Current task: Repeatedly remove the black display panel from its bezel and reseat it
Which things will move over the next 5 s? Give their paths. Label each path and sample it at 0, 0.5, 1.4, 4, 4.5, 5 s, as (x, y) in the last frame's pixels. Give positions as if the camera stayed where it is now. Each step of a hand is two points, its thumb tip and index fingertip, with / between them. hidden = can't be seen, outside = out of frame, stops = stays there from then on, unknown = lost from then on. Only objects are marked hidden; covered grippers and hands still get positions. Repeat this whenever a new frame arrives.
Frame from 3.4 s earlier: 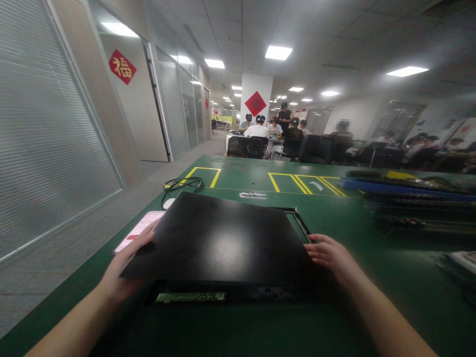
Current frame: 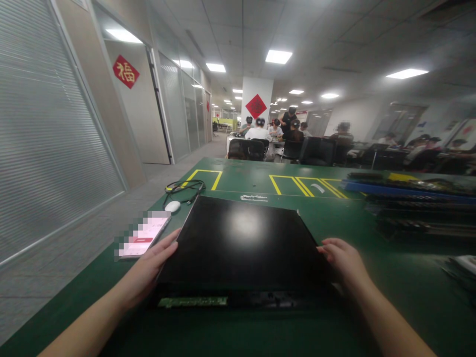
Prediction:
left hand: (184, 240)/(184, 229) (185, 243)/(185, 232) (186, 249)/(186, 233) stops
right hand: (324, 246)/(321, 244) (319, 248)/(318, 249) (319, 251)/(315, 251) unknown

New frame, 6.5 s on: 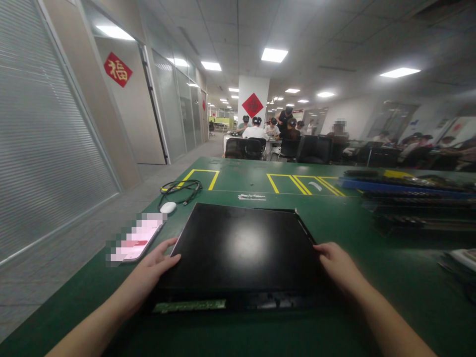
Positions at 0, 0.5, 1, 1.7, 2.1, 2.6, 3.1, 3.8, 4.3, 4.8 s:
left hand: (190, 255)/(184, 235) (182, 250)/(183, 234) (182, 261)/(183, 246) (184, 262)/(182, 249) (183, 260)/(183, 244) (175, 290)/(186, 256) (168, 291)/(185, 257) (163, 292)/(183, 260) (162, 293)/(184, 266) (165, 290)/(183, 263)

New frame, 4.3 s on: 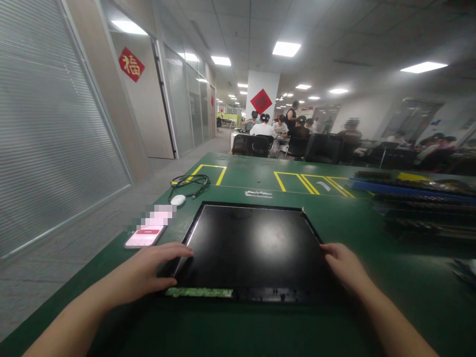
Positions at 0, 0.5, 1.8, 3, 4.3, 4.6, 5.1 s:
left hand: (173, 279)/(193, 255) (176, 277)/(192, 253) (178, 254)/(192, 246) (182, 252)/(192, 244) (184, 238)/(186, 228) stops

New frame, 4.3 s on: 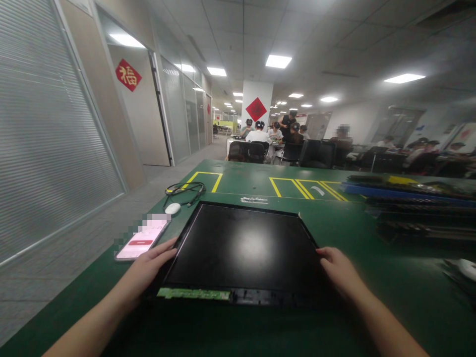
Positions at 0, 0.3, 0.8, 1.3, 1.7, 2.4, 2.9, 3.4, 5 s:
black display panel: (247, 246) (247, 246) (247, 246) (246, 246) (247, 245) (246, 245) (248, 247) (247, 246) (314, 225)
left hand: (178, 247)/(180, 238) (180, 250)/(179, 237) (179, 250)/(178, 237) (188, 256)/(177, 236) (186, 250)/(183, 238) (186, 256)/(190, 240) (187, 250)/(188, 241) (186, 250)/(192, 232) (186, 261)/(192, 241)
right hand: (324, 258)/(315, 252) (324, 259)/(315, 252) (325, 259)/(315, 253) (324, 258)/(315, 253) (324, 259)/(315, 253) (325, 259)/(315, 252) (324, 258)/(316, 253) (323, 259)/(316, 253) (357, 250)/(363, 246)

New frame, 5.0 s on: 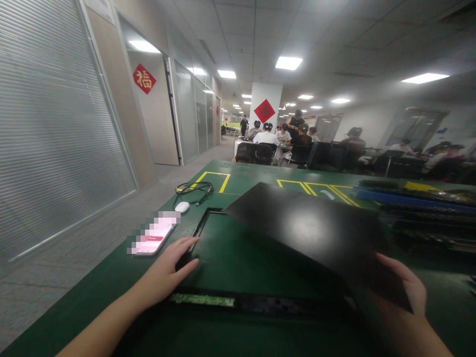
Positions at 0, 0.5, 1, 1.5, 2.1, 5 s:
black display panel: (324, 230) (339, 235) (353, 240) (366, 244) (364, 245) (362, 241)
left hand: (195, 259)/(201, 240) (196, 268)/(204, 251) (195, 270)/(205, 254) stops

